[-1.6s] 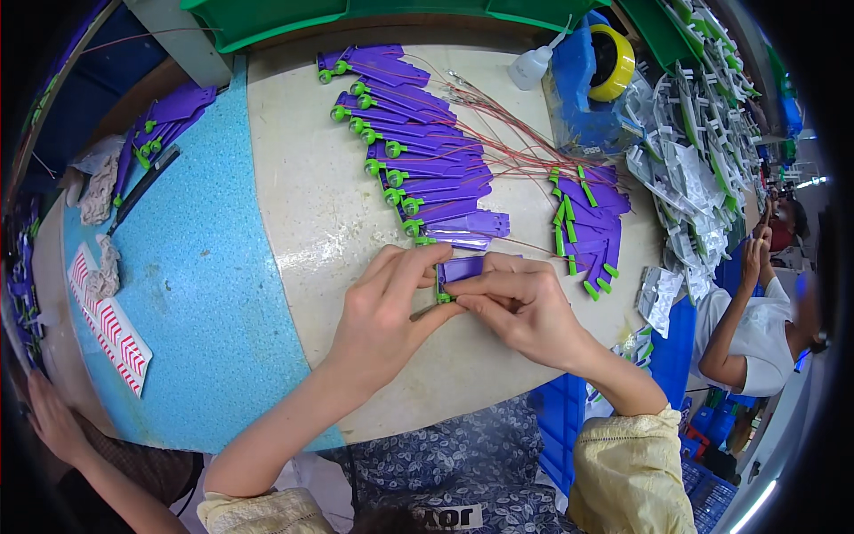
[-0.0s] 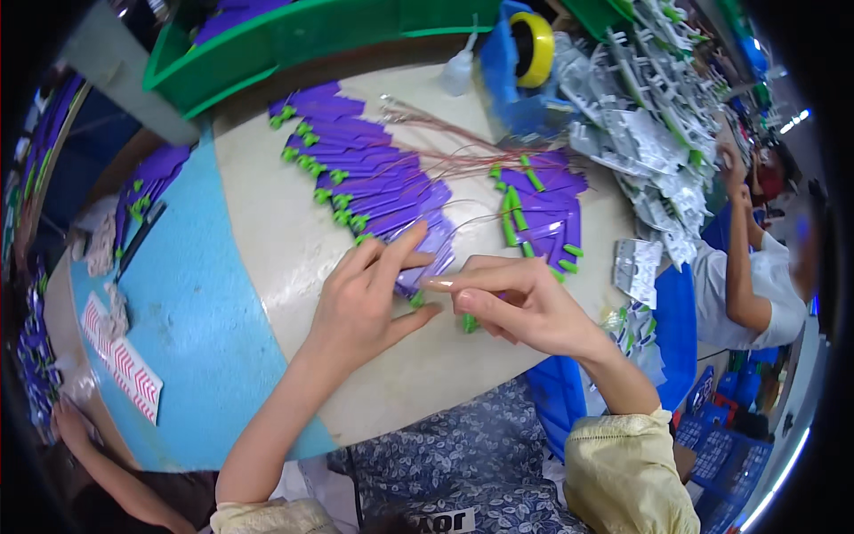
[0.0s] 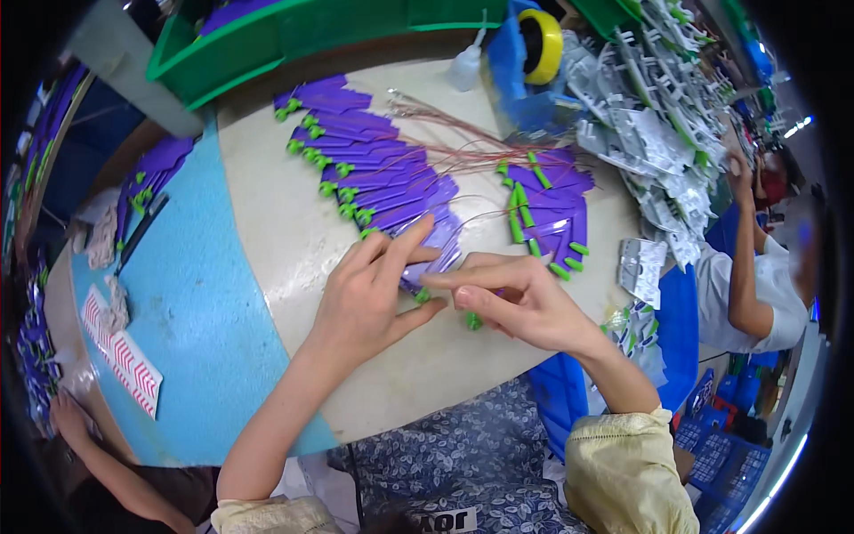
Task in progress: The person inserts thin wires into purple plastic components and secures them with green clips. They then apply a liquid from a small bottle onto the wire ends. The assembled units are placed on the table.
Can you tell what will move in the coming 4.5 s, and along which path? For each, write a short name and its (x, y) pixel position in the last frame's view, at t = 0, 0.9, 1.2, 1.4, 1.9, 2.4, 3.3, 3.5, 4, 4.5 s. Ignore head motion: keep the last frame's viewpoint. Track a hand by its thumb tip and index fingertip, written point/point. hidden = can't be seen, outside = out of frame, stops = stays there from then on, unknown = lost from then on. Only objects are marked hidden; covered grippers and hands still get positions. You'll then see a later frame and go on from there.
purple plastic piece with green clip: (432, 260) (405, 276) (413, 236) stops
purple plastic piece with green clip: hidden (518, 306) (519, 292) (518, 327) (425, 291) (404, 356) (436, 332) (419, 267) (420, 288) (421, 286)
thin red wire with LED: hidden hidden hidden (409, 109) (441, 278) (346, 275) (331, 215) stops
left hand: (430, 301)/(428, 218) (432, 303)/(404, 248) (490, 331)/(500, 294) (490, 350)/(501, 320) (425, 314)/(415, 276) (410, 345)/(392, 297) (435, 348)/(435, 319) (410, 307)/(408, 274) (426, 318)/(396, 261) (427, 316)/(407, 273)
right hand: (458, 286)/(439, 280) (424, 274)/(430, 277) (421, 98)/(422, 92) (403, 82)/(406, 78) (440, 286)/(437, 273) (459, 381)/(439, 344) (344, 286)/(323, 276) (519, 267)/(515, 248) (430, 309)/(422, 303) (433, 314)/(420, 303)

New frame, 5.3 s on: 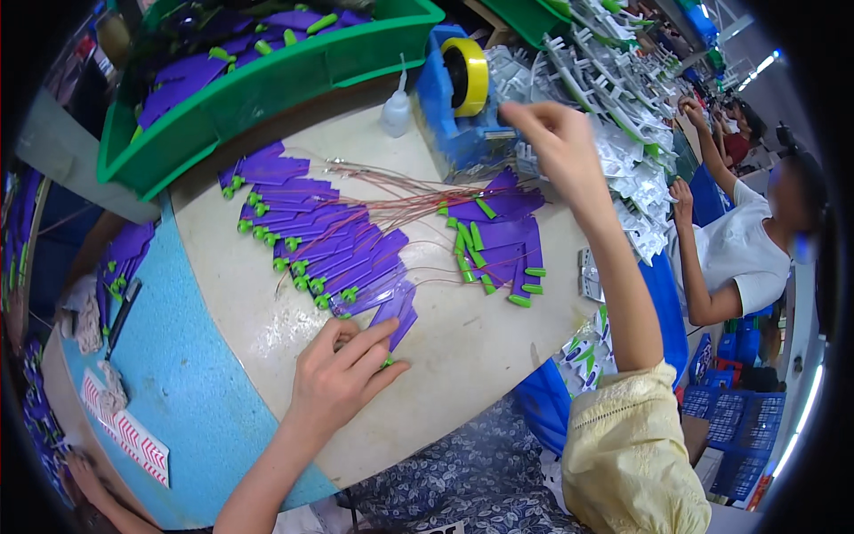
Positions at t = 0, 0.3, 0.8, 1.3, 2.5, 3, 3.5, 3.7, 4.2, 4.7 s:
small white glue bottle: (396, 112) (396, 112) (396, 112) (396, 112) (384, 156) (402, 236) (393, 226) (397, 235) (398, 239) (368, 255)
purple plastic piece with green clip: (254, 163) (254, 163) (254, 163) (254, 163) (311, 244) (301, 242) (297, 244) (298, 243) (298, 243) (293, 187)
purple plastic piece with green clip: hidden hidden hidden hidden hidden (318, 287) (318, 287) (318, 287) (318, 287) (302, 272)
left hand: (398, 367)/(374, 358) (394, 367)/(371, 358) (399, 359)/(382, 305) (394, 356)/(397, 317) (296, 283)/(305, 251) (302, 276)/(274, 229) (302, 277)/(272, 229) (299, 277)/(271, 228) (301, 277)/(276, 233) (293, 306)/(274, 273)
right hand: (499, 117)/(508, 125) (494, 144)/(505, 166) (407, 348)/(389, 332) (329, 270)/(318, 258) (375, 165)/(376, 147) (379, 251)/(393, 244) (380, 240)/(391, 230) (380, 247)/(391, 235) (388, 249)/(401, 244) (360, 269)/(367, 252)

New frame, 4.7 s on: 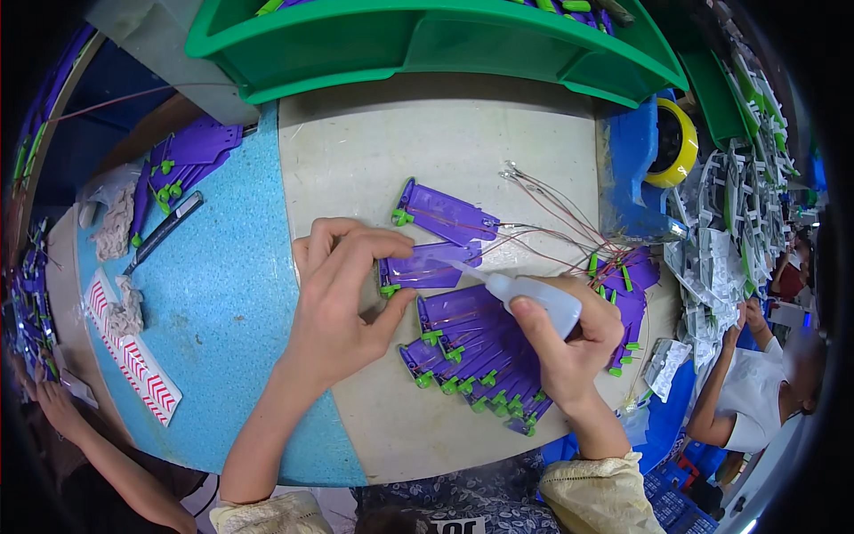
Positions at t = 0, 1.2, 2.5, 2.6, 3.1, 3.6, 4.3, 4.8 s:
small white glue bottle: (538, 302) (550, 323) (542, 331) (542, 321) (583, 346) (554, 351) (570, 355) (560, 365)
purple plastic piece with green clip: (430, 266) (420, 185) stops
purple plastic piece with green clip: (458, 308) (437, 273) (431, 215) stops
purple plastic piece with green clip: hidden hidden (432, 296) (428, 296) (417, 258) stops
purple plastic piece with green clip: hidden hidden (457, 339) (457, 339) (457, 326) (450, 302) (443, 271) (443, 271)
purple plastic piece with green clip: hidden hidden hidden hidden hidden (468, 330) (458, 305) (436, 270)
purple plastic piece with green clip: hidden hidden hidden hidden hidden hidden (493, 336) (459, 322)
left hand: (400, 295)/(401, 259) (409, 307)/(406, 282) (408, 318)/(409, 290) (407, 319)/(407, 290) (423, 355)/(404, 343) (410, 324)/(403, 308) (423, 333)/(418, 322) (426, 346)/(413, 343)
right hand: (509, 300)/(521, 283) (532, 317)/(543, 308) (515, 325)/(528, 312) (516, 318)/(530, 305) (563, 337)/(564, 330) (540, 337)/(543, 335) (540, 348)/(551, 336) (534, 357)/(544, 344)

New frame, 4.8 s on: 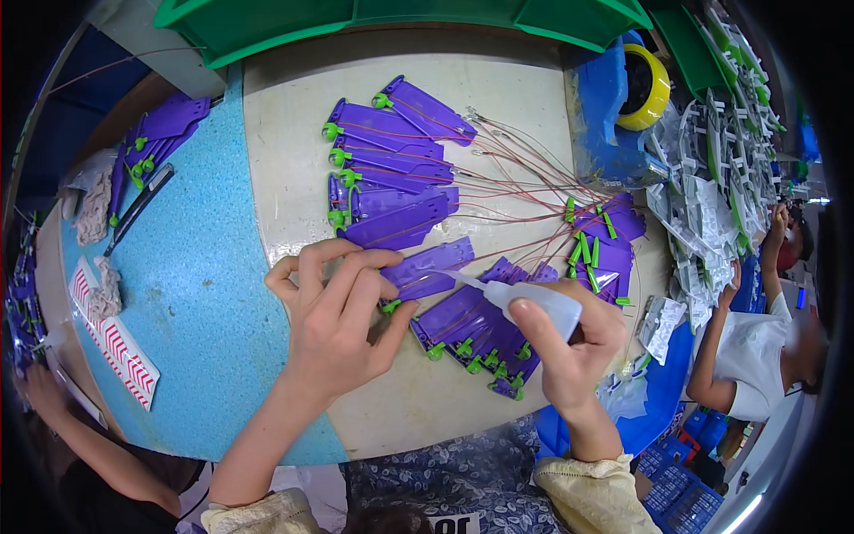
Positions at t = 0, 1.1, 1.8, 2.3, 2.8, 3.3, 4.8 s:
small white glue bottle: (539, 307) (548, 313) (563, 313) (554, 333) (582, 325) (551, 324) (579, 363)
purple plastic piece with green clip: (427, 271) (395, 226) stops
purple plastic piece with green clip: (454, 312) (426, 276) (409, 239) (409, 239) hidden hidden hidden
purple plastic piece with green clip: hidden (463, 304) (435, 285) (421, 251) (421, 251) hidden hidden
purple plastic piece with green clip: hidden hidden (467, 316) (449, 291) (443, 287) (430, 258) hidden
purple plastic piece with green clip: hidden hidden hidden (488, 316) (488, 316) (449, 302) (428, 272)
left hand: (399, 305)/(382, 298) (399, 304)/(387, 297) (407, 313)/(395, 304) (414, 322)/(406, 311) (434, 346)/(429, 319) (424, 330)/(413, 324) (441, 349)/(432, 341)
right hand: (512, 305)/(523, 292) (518, 307)/(530, 295) (523, 313)/(535, 301) (525, 332)/(538, 316) (555, 325)/(562, 316) (522, 328)/(535, 314) (553, 362)/(561, 347)

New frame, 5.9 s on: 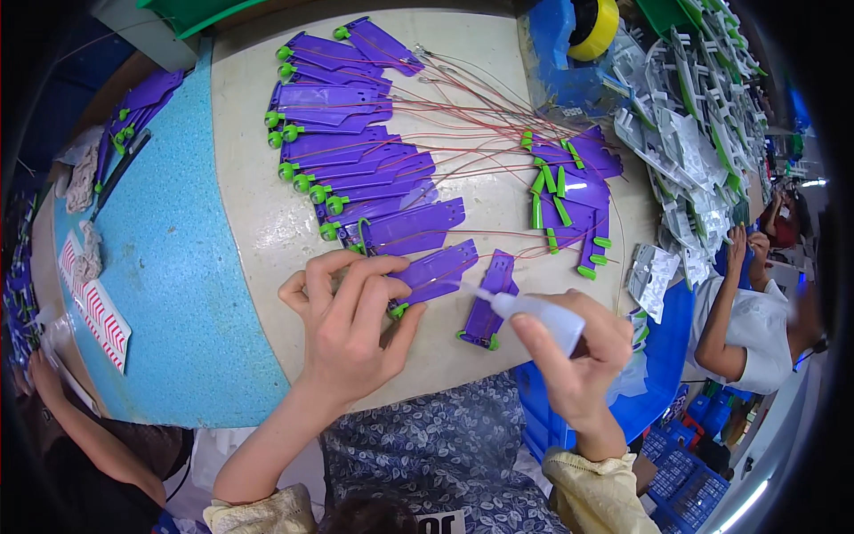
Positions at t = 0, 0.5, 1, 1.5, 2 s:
small white glue bottle: (544, 322) (545, 348) (568, 343) (502, 358) (492, 311)
purple plastic piece with green clip: (435, 272) (418, 266) stops
purple plastic piece with green clip: (488, 300) (441, 313) (439, 315) stops
thin red wire with LED: (540, 252) (523, 283) (521, 288) (519, 290) hidden
left hand: (410, 306)/(399, 296) (420, 341)/(406, 332) (418, 341)/(408, 322) (320, 324)/(309, 308) (323, 325)/(315, 307)
right hand: (520, 306)/(533, 297) (513, 349)/(531, 329) (539, 347)/(551, 334) (469, 364)/(487, 346) (456, 317)/(476, 295)

